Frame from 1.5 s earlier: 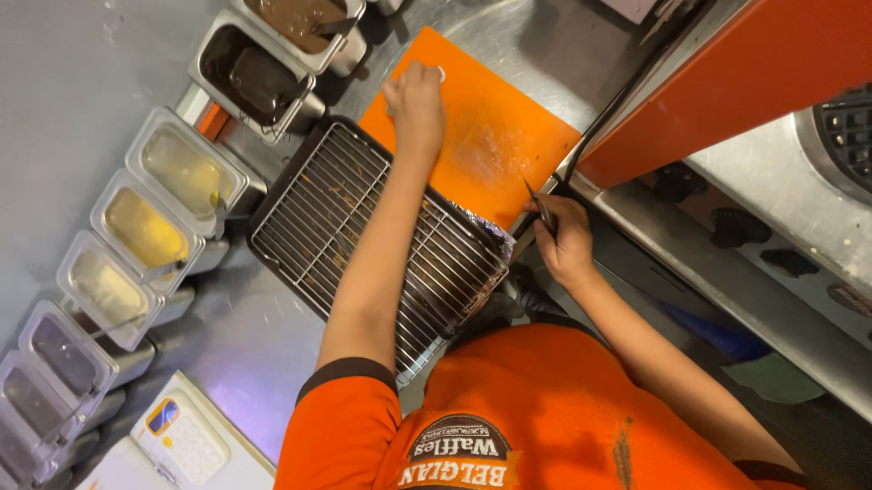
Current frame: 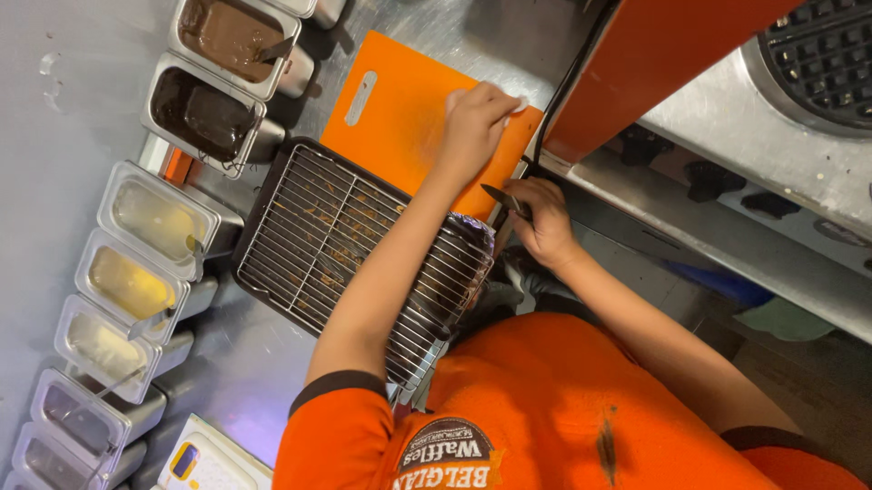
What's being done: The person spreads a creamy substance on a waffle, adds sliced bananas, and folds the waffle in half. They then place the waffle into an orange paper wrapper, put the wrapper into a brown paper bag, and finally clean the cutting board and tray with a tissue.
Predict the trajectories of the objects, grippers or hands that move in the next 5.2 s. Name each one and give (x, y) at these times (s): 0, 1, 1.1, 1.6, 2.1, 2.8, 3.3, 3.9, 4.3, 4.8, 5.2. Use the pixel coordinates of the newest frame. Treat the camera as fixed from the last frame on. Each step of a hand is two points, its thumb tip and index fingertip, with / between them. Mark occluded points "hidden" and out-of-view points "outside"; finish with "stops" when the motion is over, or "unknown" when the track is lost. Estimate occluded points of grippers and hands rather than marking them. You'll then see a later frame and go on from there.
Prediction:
crumpled white tissue: (518, 106) (483, 150) (496, 177) (482, 123) (471, 87) (487, 173) (467, 173) (420, 135) (410, 102) (443, 98) (474, 96)
small black-handled knife: (508, 201) (485, 213) (485, 210) (493, 214) (497, 213) (499, 206) (497, 201) stops
left hand: (509, 119)/(521, 111) (472, 162)/(477, 153) (476, 175)/(482, 166) (475, 128)/(479, 124) (469, 91)/(471, 86) (472, 178)/(475, 172) (453, 182)/(460, 174) (417, 147)/(422, 130) (420, 106)/(415, 102) (451, 118)/(454, 112) (473, 113)/(475, 111)

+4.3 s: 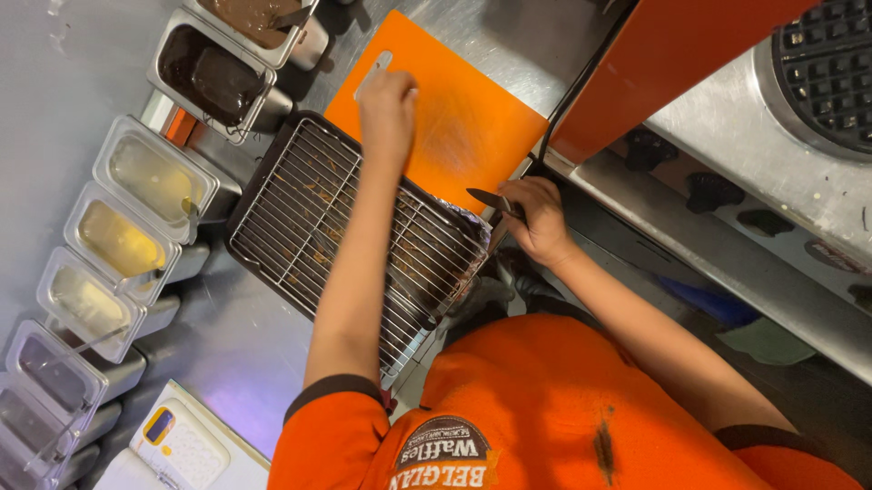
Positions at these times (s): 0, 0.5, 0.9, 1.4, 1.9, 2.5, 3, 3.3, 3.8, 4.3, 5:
crumpled white tissue: (413, 93) (446, 91) (477, 93) (468, 167) (477, 160) (445, 202) (414, 244) (393, 272) (291, 489) outside hidden
small black-handled knife: (496, 201) (489, 197) (493, 198) (494, 194) (491, 196) (518, 151) (477, 117) (417, 145) hidden hidden hidden
left hand: (422, 98)/(417, 93) (452, 112)/(456, 107) (475, 110)/(476, 108) (451, 178)/(458, 169) (460, 165)/(461, 165) (492, 181)/(492, 176) (504, 208)/(505, 203) (391, 275)/(388, 266) outside outside outside
right hand: (507, 214)/(504, 191) (502, 208)/(502, 188) (503, 207)/(503, 189) (501, 206)/(500, 185) (500, 206)/(498, 185) (513, 188)/(512, 177) (503, 150)/(500, 128) (452, 170)/(441, 147) (410, 260)/(385, 254) outside outside

